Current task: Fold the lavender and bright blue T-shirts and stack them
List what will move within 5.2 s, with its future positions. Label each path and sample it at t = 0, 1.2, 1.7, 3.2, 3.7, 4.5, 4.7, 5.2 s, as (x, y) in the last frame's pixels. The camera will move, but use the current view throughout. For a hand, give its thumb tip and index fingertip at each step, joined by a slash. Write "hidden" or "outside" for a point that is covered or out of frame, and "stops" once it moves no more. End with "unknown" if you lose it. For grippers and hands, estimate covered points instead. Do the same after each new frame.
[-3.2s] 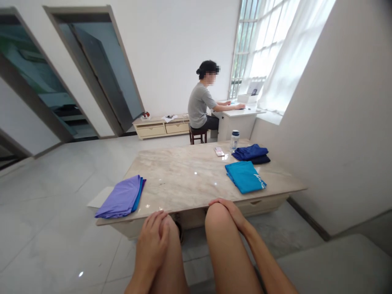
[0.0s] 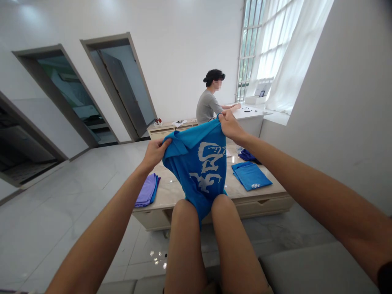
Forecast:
bright blue T-shirt with white print and green logo: (199, 166) (193, 162) (203, 179) (203, 190) (200, 191) (200, 187) (199, 188) (197, 184)
left hand: (174, 139)/(172, 147) (155, 162)/(153, 168) (178, 198)/(178, 197) (187, 171)/(187, 172) (183, 189)/(182, 186) (186, 191)/(185, 194) (183, 189)/(182, 191) (178, 174)/(175, 176)
right hand: (218, 114)/(219, 116) (227, 166)/(231, 167) (229, 198)/(226, 195) (208, 172)/(207, 172) (217, 185)/(214, 184) (219, 186)/(216, 185) (205, 193)/(203, 187) (218, 170)/(215, 171)

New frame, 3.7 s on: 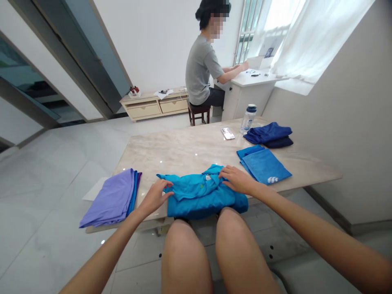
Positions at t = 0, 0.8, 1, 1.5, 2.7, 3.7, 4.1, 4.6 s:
bright blue T-shirt with white print and green logo: (199, 194) (199, 191) (197, 193) (200, 206) (209, 244) (201, 208) (202, 195) (205, 200)
left hand: (173, 192)/(173, 187) (179, 194)/(177, 197) (174, 194)/(173, 195) (163, 191)/(156, 193) (118, 184)/(126, 198) (165, 206)/(154, 209) (83, 183)/(99, 173) outside
right hand: (223, 183)/(218, 180) (226, 185)/(220, 183) (205, 193)/(201, 185) (236, 174)/(231, 177) (268, 169)/(266, 165) (242, 185)/(246, 176) (294, 135)/(274, 126) (387, 71)/(336, 83)

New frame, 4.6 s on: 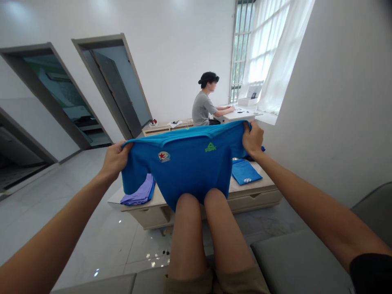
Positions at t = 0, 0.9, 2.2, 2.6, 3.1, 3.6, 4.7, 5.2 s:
bright blue T-shirt with white print and green logo: (191, 163) (195, 188) (194, 186) (194, 187) (195, 186) (192, 187) stops
left hand: (131, 143)/(133, 150) (140, 196)/(139, 201) (181, 188)/(180, 182) (181, 183)/(182, 179) (183, 167)/(181, 163) (180, 185)/(179, 180) (179, 190)/(176, 184) (179, 191)/(177, 184)
right hand: (245, 123)/(242, 125) (247, 168)/(250, 173) (208, 182)/(206, 177) (204, 179)/(204, 174) (199, 165)/(200, 160) (206, 181)/(204, 176) unknown

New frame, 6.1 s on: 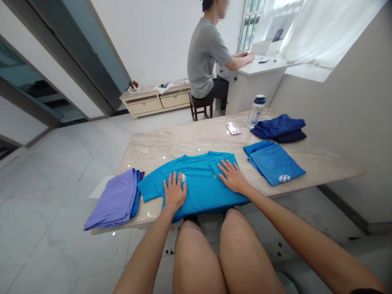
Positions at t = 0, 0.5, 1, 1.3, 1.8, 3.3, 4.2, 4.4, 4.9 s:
bright blue T-shirt with white print and green logo: (201, 183) (204, 182) (204, 184) (207, 185) (211, 185) (199, 172) (197, 174) (197, 174) (204, 175)
left hand: (184, 184)/(181, 173) (160, 177)/(156, 174) unknown
right hand: (219, 174)/(217, 164) (229, 168)/(225, 161) (228, 169)/(224, 162) (228, 170)/(224, 161) (229, 156)/(229, 148) (234, 172)/(230, 173) (240, 158)/(238, 160) (246, 159)/(244, 161) (242, 161)/(244, 167)

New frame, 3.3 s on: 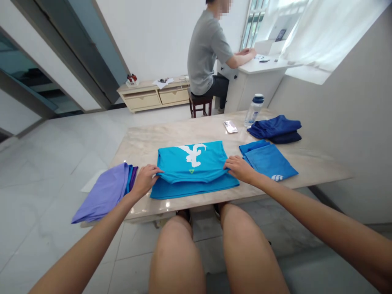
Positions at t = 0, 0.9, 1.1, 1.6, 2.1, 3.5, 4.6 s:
bright blue T-shirt with white print and green logo: (193, 169) (191, 171) (190, 171) (198, 173) (196, 179) (189, 192) (192, 191)
left hand: (158, 177)/(164, 175) (221, 180)/(223, 181) (232, 177)/(229, 174) (243, 182)/(239, 181) (213, 183)/(212, 188) (175, 201)/(170, 199) (177, 185)/(173, 186)
right hand: (228, 170)/(224, 171) (235, 157)/(233, 158) (241, 159)/(238, 160) (237, 160)/(238, 166) unknown

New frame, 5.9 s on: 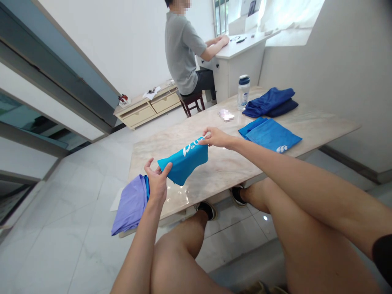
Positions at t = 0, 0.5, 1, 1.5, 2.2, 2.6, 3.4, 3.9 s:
bright blue T-shirt with white print and green logo: (184, 162) (190, 163) (198, 170) (201, 181) (87, 281) (89, 212) (125, 205) (118, 215)
left hand: (172, 163)/(157, 157) (175, 172)/(172, 166) (177, 165)/(176, 169) (192, 180)/(187, 182) (82, 255)/(78, 262) (92, 214)/(89, 219) (148, 196)/(142, 186) (188, 183)/(192, 184)
right hand: (197, 145)/(200, 138) (202, 147)/(197, 143) (201, 147)/(202, 144) (210, 155)/(209, 152) (201, 160)/(201, 162) (204, 159)/(206, 161) (204, 178)/(204, 177) (201, 176)/(203, 174)

